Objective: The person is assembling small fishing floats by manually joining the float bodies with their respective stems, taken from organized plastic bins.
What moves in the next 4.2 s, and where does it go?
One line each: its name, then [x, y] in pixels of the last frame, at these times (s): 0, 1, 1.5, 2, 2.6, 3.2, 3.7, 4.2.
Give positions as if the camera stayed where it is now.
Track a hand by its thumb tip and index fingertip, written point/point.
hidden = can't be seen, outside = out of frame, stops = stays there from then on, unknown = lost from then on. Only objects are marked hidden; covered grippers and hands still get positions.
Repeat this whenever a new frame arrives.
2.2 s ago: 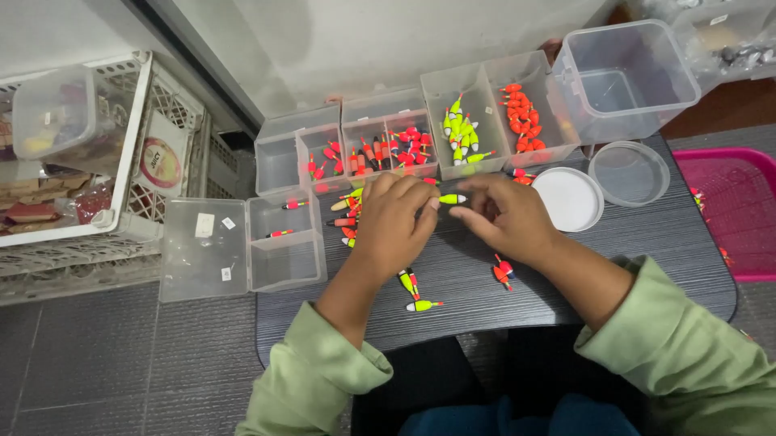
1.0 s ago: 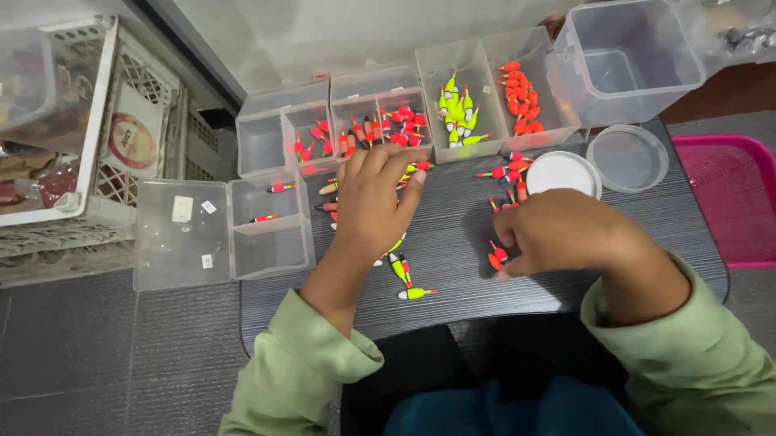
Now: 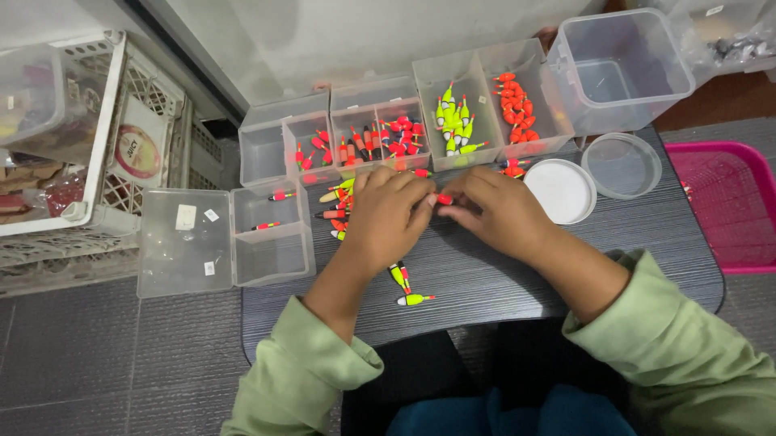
left hand: [433, 203]/[432, 195] [431, 202]/[432, 198] [429, 198]/[431, 197] [430, 198]/[430, 199] [432, 198]/[432, 197] [429, 194]/[428, 195] [434, 200]/[430, 197] [399, 166]/[396, 147]
right hand: [438, 210]/[450, 198] [445, 199]/[446, 183] [444, 204]/[447, 188] [444, 197]/[445, 188] [445, 200]/[447, 191] [444, 202]/[445, 186] [448, 194]/[447, 194] [442, 199]/[446, 190]

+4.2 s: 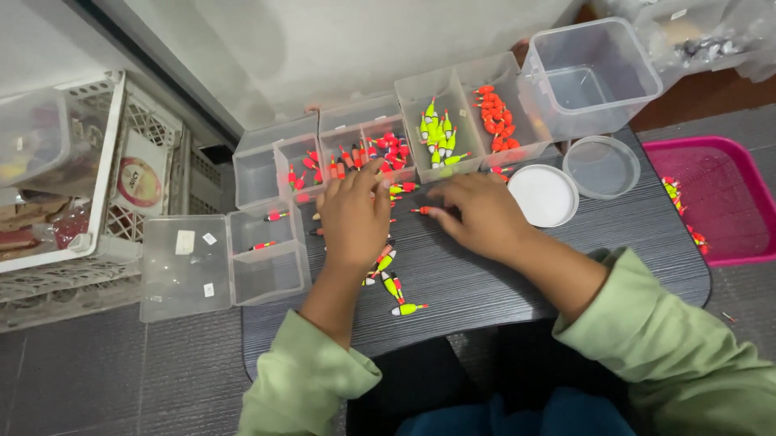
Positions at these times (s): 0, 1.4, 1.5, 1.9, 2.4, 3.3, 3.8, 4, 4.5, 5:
orange oval float: [423, 211] [428, 200] [429, 203] [428, 205] [428, 205] [428, 205] [428, 204] [451, 173] hidden hidden
red and navy round float: hidden hidden hidden hidden hidden hidden hidden hidden [470, 201] [437, 208]
left hand: [383, 182]/[381, 164] [415, 207]/[415, 206] [417, 207]/[416, 207] [418, 208]/[417, 208] [416, 207]/[416, 206] [415, 206]/[416, 204] [417, 207]/[417, 205] [414, 204]/[416, 192] [410, 203]/[413, 197] [421, 219]/[423, 209]
right hand: [428, 211]/[431, 201] [428, 211]/[427, 192] [427, 208]/[429, 197] [428, 210]/[430, 198] [429, 213]/[429, 195] [428, 217]/[430, 194] [430, 210]/[431, 197] [452, 182]/[461, 172] [476, 210]/[472, 195] [446, 214]/[443, 199]

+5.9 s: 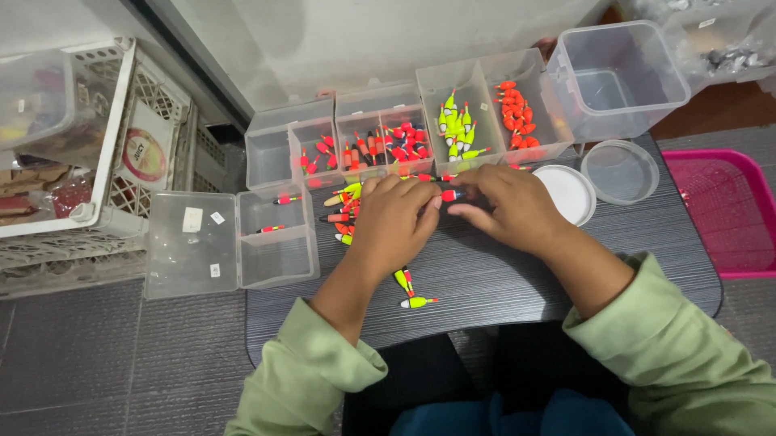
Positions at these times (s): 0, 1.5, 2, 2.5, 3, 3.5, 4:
left hand: [436, 204]/[439, 198] [437, 202]/[440, 195] [436, 202]/[439, 195] [437, 201]/[440, 194] [436, 193]/[434, 178] [402, 179]/[403, 169] [415, 192]/[419, 183]
right hand: [453, 207]/[455, 184] [455, 201]/[457, 188] [456, 208]/[457, 184] [456, 205]/[455, 186] [449, 194]/[450, 176] [442, 194]/[439, 178] [440, 201]/[440, 186]

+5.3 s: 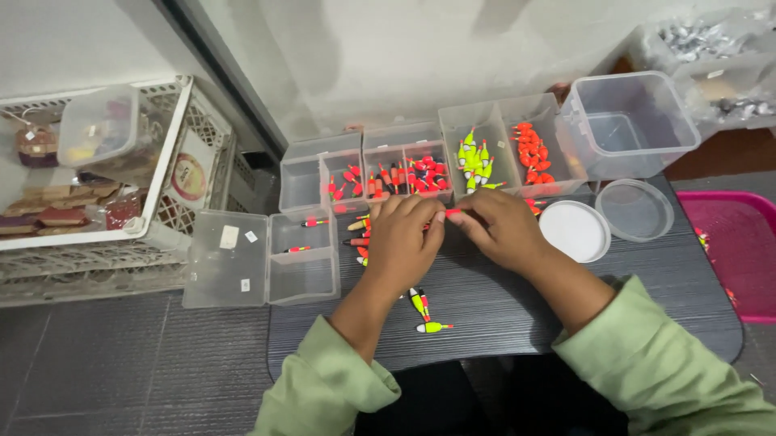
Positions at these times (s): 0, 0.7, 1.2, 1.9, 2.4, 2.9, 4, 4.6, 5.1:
left hand: [442, 217]/[443, 213] [441, 216]/[443, 214] [441, 215]/[440, 214] [441, 214]/[439, 213] [444, 219]/[443, 214] [382, 199]/[378, 199] [441, 214]/[431, 211] [430, 205]/[427, 205] [429, 204]/[427, 203]
right hand: [452, 217]/[455, 208] [452, 216]/[454, 205] [452, 219]/[450, 200] [453, 220]/[451, 203] [455, 215]/[455, 208] [438, 233]/[436, 218] [442, 219]/[440, 217] [447, 216]/[442, 213] [448, 215]/[441, 213]

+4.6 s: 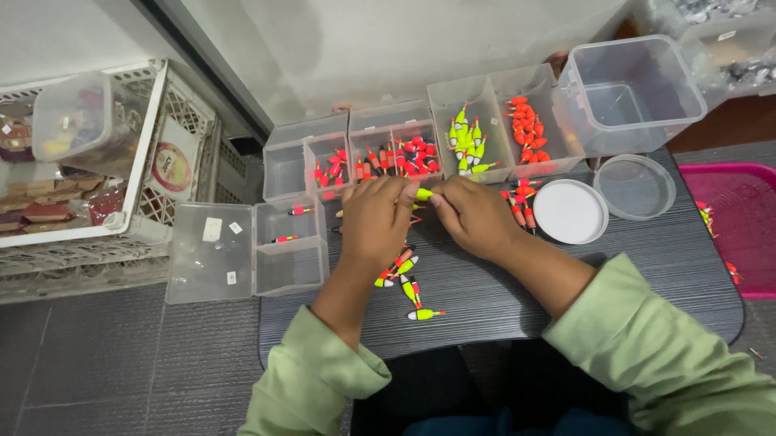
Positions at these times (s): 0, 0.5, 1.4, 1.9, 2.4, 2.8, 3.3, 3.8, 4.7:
yellow float with white end: [423, 194] [423, 195] [425, 190] [426, 189] [431, 176] hidden hidden hidden hidden
small slim red and yellow float: hidden hidden hidden hidden hidden [480, 204] [455, 200] [429, 197] [431, 197]
left hand: [416, 190]/[414, 190] [415, 190]/[413, 188] [416, 192]/[419, 181] [419, 193]/[422, 180] [419, 192]/[418, 166] [402, 189]/[407, 175] [434, 209]/[427, 206] [428, 204]/[428, 192] [426, 200]/[429, 191]
right hand: [436, 200]/[431, 197] [436, 200]/[430, 197] [436, 197]/[432, 193] [437, 197]/[431, 191] [443, 185]/[440, 181] [487, 186]/[493, 181] [443, 217]/[439, 199] [443, 205]/[441, 198] [440, 204]/[437, 198]

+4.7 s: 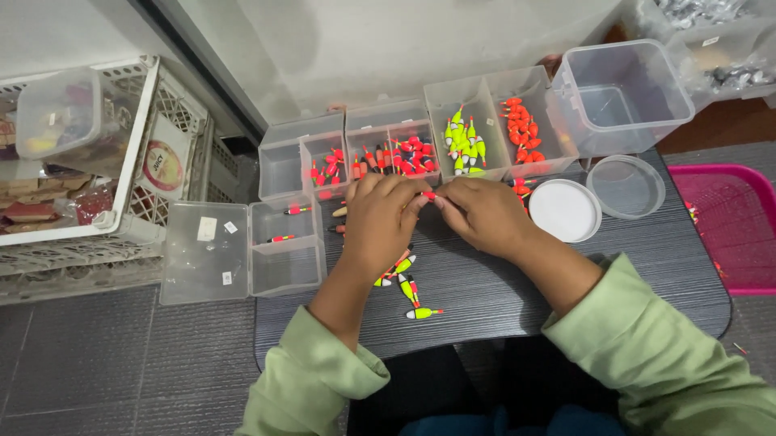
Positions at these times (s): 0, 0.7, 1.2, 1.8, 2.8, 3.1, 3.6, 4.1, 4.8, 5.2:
small slim red and yellow float: [429, 195] [429, 194] [428, 194] [427, 196] [314, 224] [280, 232] stops
long orange float with black end: hidden [433, 269] [433, 269] [433, 269] [413, 253] [423, 214] [419, 201] [415, 201] stops
left hand: [424, 198]/[427, 189] [423, 198]/[426, 187] [426, 196]/[425, 183] [425, 201]/[425, 189] [337, 187]/[319, 170] [417, 212]/[413, 216] [413, 197]/[413, 202] [413, 195]/[413, 198] stops
right hand: [438, 202]/[435, 196] [438, 201]/[435, 194] [438, 201]/[435, 194] [439, 202]/[436, 194] [425, 259]/[435, 249] [432, 219]/[434, 208] [437, 208]/[439, 182] [436, 201]/[437, 189] [434, 203]/[437, 182] [437, 204]/[440, 179]

